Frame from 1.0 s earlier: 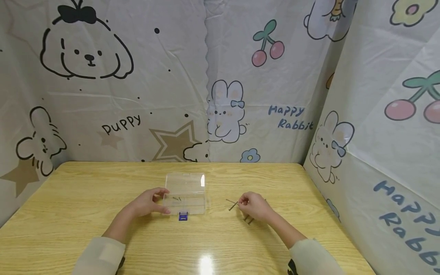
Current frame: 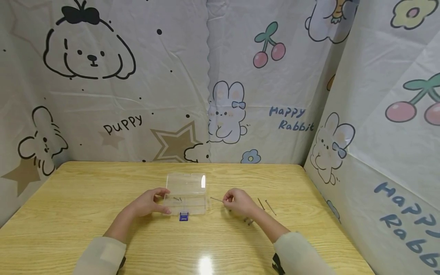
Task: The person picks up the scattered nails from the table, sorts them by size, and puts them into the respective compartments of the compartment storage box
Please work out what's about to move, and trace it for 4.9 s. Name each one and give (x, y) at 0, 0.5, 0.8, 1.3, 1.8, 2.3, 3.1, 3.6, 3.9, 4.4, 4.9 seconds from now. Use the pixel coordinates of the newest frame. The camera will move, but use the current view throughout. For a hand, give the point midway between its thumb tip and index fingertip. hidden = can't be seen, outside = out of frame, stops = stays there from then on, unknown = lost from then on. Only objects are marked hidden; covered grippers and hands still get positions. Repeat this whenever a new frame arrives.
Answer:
long metal nail: (217, 199) (213, 197) (209, 196) (203, 195) (198, 196) (195, 197) stops
right hand: (224, 200) (220, 198) (217, 197) (211, 197) (206, 198) (203, 198) (203, 197) (217, 194) (226, 196) (236, 200) (237, 201)

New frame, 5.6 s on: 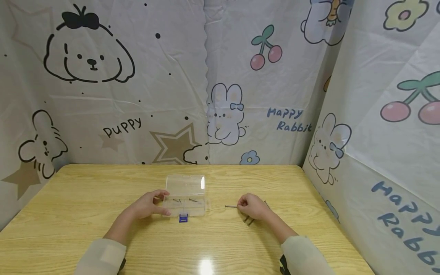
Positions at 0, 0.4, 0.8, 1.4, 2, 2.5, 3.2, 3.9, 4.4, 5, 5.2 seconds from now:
long metal nail: (232, 206) (229, 206) (225, 202) (217, 198) (210, 197) (206, 197) (199, 197) (196, 198) stops
right hand: (237, 205) (235, 205) (231, 201) (224, 198) (217, 197) (213, 197) (207, 197) (203, 198) stops

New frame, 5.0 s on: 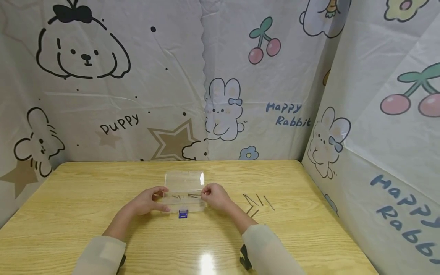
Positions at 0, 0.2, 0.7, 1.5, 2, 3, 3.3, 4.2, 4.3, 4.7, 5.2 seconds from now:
long metal nail: (259, 200) (259, 200) (259, 200) hidden hidden (258, 201) (258, 200) (248, 196) (246, 195) (239, 195) (229, 192)
right hand: (202, 194) (202, 194) (202, 191) (230, 189) (246, 190) (260, 201) (261, 201) (252, 196) (250, 196) (243, 195) (234, 193)

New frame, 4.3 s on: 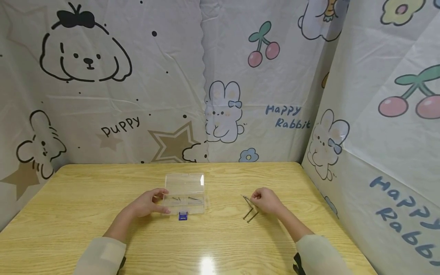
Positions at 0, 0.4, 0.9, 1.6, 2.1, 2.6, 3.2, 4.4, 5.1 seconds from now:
long metal nail: (246, 197) (239, 196) (229, 194) (219, 193) (210, 193) (203, 195) (197, 194) (194, 196) (194, 198)
right hand: (250, 198) (243, 197) (234, 194) (225, 194) (217, 193) (210, 195) (204, 195) stops

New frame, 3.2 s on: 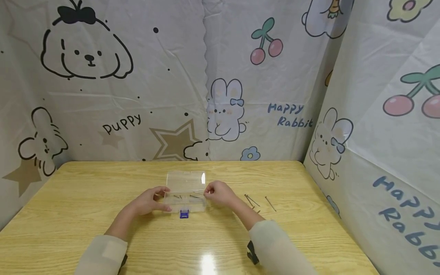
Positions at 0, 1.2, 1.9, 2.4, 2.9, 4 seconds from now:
right hand: (206, 194) (200, 194) (202, 194) (215, 190) (234, 192) (251, 203)

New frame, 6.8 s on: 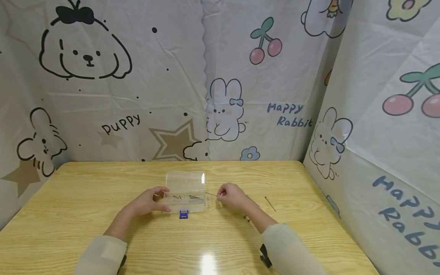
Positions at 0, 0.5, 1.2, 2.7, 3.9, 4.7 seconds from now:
long metal nail: (211, 194) (204, 193) (196, 193) (196, 197) stops
right hand: (218, 195) (212, 195) (203, 195) (208, 191) (252, 194) (270, 203)

